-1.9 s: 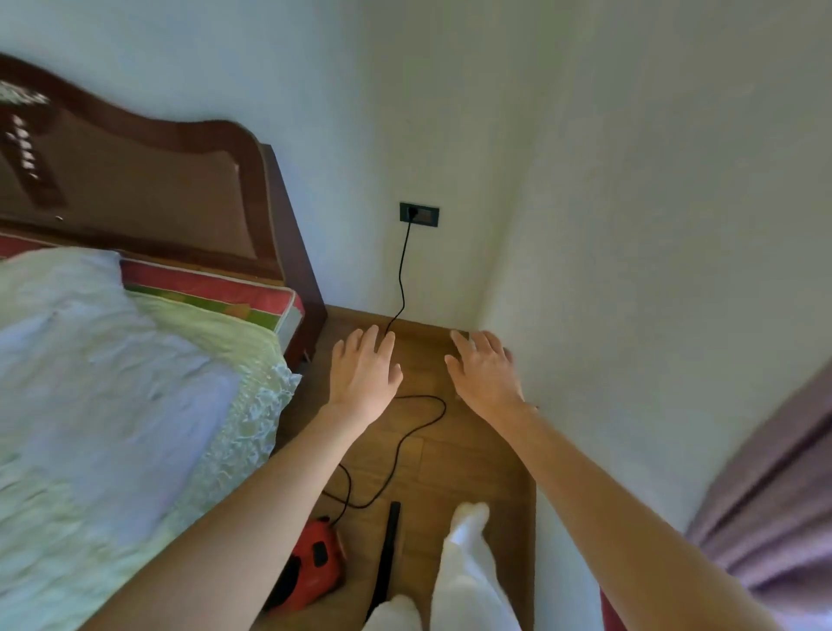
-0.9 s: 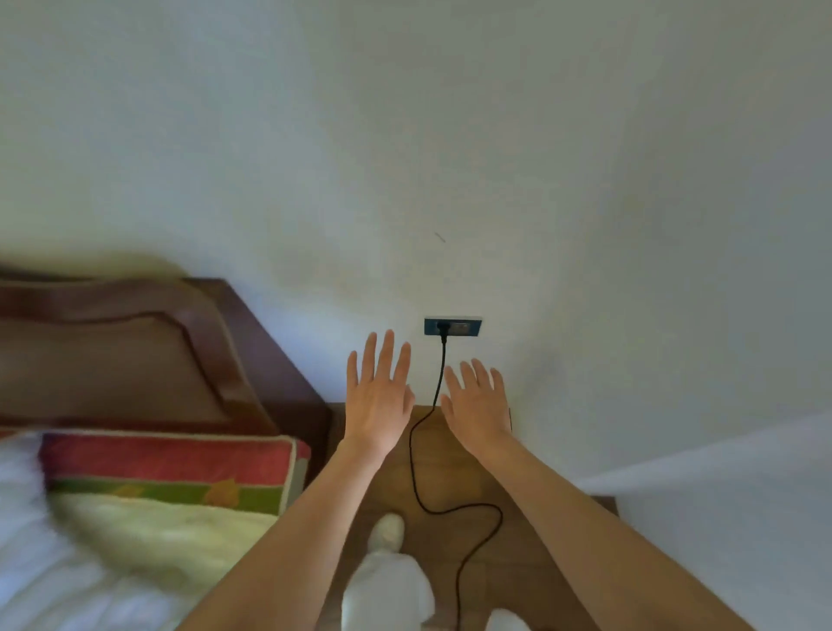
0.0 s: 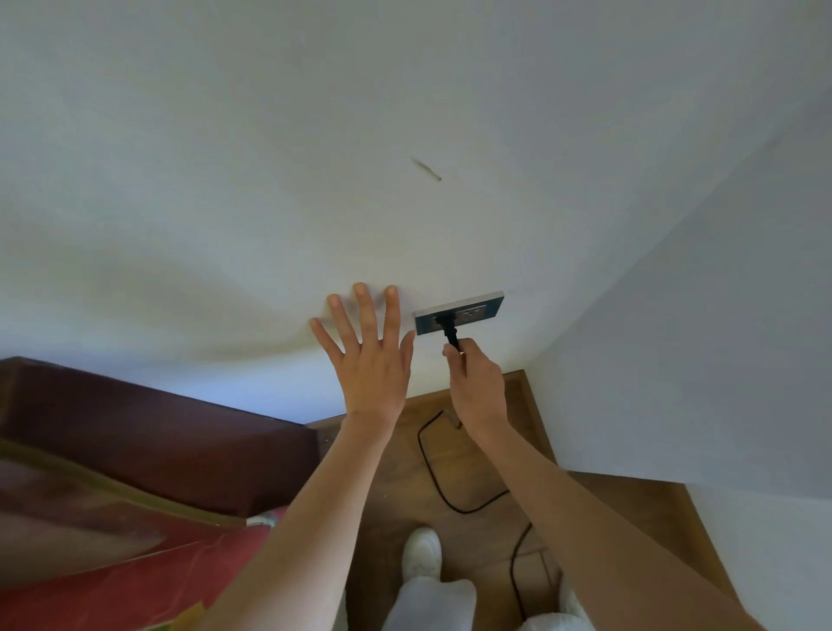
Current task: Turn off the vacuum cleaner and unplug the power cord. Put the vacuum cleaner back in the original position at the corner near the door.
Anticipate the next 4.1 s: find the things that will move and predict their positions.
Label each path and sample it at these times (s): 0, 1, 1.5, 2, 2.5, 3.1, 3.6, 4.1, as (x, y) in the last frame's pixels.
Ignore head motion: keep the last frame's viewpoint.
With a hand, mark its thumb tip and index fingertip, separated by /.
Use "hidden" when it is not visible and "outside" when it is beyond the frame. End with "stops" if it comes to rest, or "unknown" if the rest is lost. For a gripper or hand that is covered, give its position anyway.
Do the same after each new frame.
black power cord with plug: (449, 328) (448, 326) (449, 326) (491, 496) (495, 407) (623, 625) outside outside
left hand: (409, 327)/(374, 284) (413, 322)/(374, 284) (410, 327)/(375, 285) (411, 327)/(374, 285) (443, 444)/(412, 392) outside outside outside
right hand: (449, 348)/(450, 348) (456, 347)/(448, 351) (456, 346)/(447, 351) (498, 510)/(496, 542) (505, 430)/(491, 439) outside outside outside

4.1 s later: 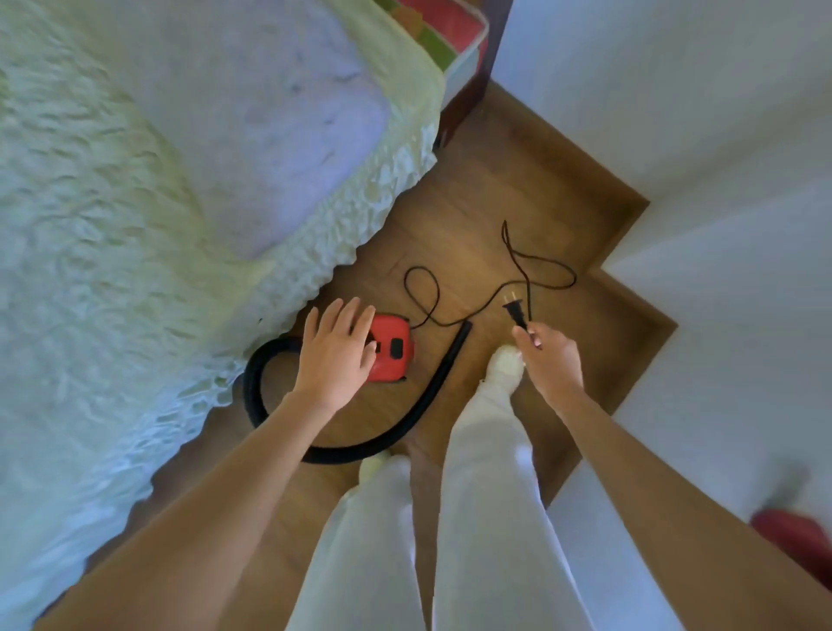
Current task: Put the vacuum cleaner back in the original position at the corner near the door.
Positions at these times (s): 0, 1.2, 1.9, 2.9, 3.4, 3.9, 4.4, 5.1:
black power cord with plug: (515, 312) (434, 388) (456, 398) (325, 517) hidden hidden hidden hidden
red vacuum cleaner: (380, 349) (380, 349) (364, 353) (185, 554) outside outside outside outside
black vacuum hose: (346, 454) (320, 479) (373, 517) (424, 560) outside outside outside outside
left hand: (371, 343)/(365, 309) (362, 360)/(364, 335) (366, 364)/(360, 353) outside outside unknown
right hand: (518, 329)/(517, 346) (407, 392)/(427, 397) (436, 407)/(447, 401) (273, 593)/(288, 579) unknown

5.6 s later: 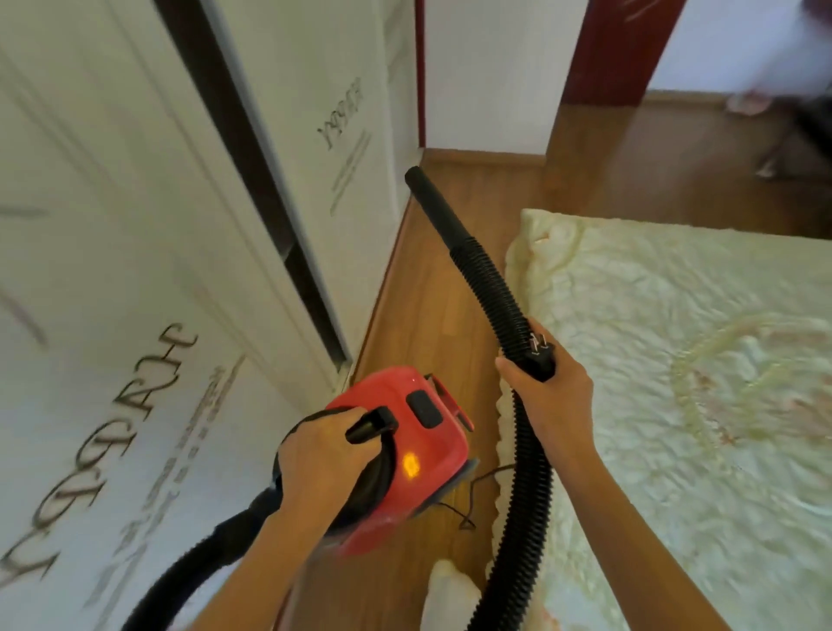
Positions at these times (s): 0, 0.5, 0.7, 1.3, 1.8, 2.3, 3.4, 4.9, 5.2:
black power cord with plug: (541, 354) (518, 144) (524, 103) (557, 26) (552, 13) (546, 38) (499, 116) (486, 122) (477, 130)
red vacuum cleaner: (383, 449) (399, 216) (414, 164) (468, 82) (477, 51) (488, 54) (453, 140) (450, 149) (450, 153)
black vacuum hose: (530, 484) (495, 222) (496, 172) (534, 73) (536, 45) (542, 53) (506, 122) (512, 119) (513, 123)
left hand: (377, 428)/(374, 420) (400, 199)/(393, 209) (415, 155)/(408, 160) (466, 72)/(464, 75) (476, 47)/(475, 48) (485, 52)/(483, 52) (451, 139)/(449, 141) (450, 148)/(446, 152) (449, 152)/(446, 155)
right hand: (499, 357)/(526, 314) (490, 148)/(512, 123) (498, 110)/(516, 88) (537, 32)/(550, 15) (536, 15)/(550, 4) (534, 42)/(539, 37) (492, 121)/(491, 117) (484, 126)/(478, 121) (475, 132)/(470, 128)

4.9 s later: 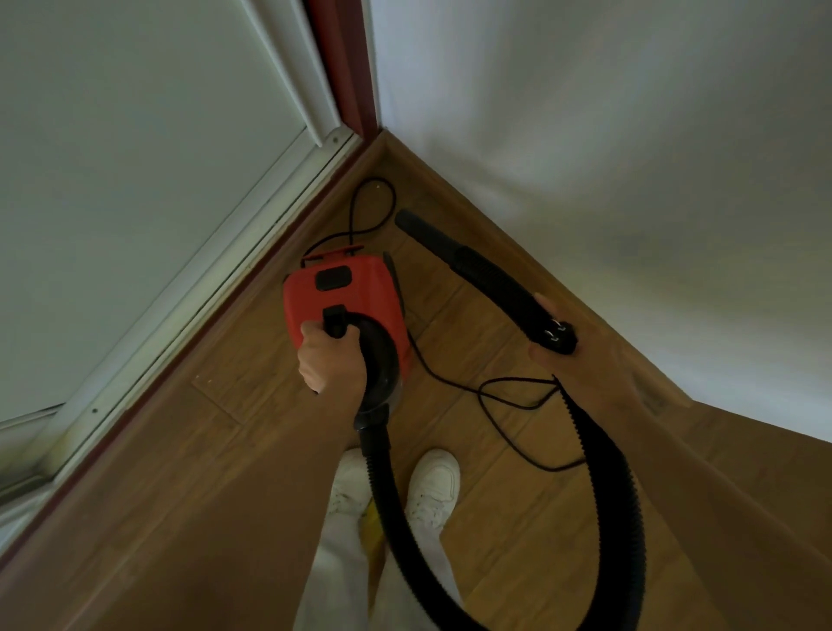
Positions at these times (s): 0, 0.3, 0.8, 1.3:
black power cord with plug: (558, 336) (501, 320) (477, 316) (448, 305)
red vacuum cleaner: (348, 325) (340, 339) (335, 358) (328, 357)
black vacuum hose: (620, 546) (608, 554) (620, 549) (606, 537)
left hand: (346, 326)/(326, 331) (337, 337)/(319, 343) (333, 358)/(317, 365) (344, 369)/(308, 354)
right hand: (530, 345)/(538, 291) (486, 331)/(491, 281) (463, 329)/(462, 281) (440, 313)/(438, 272)

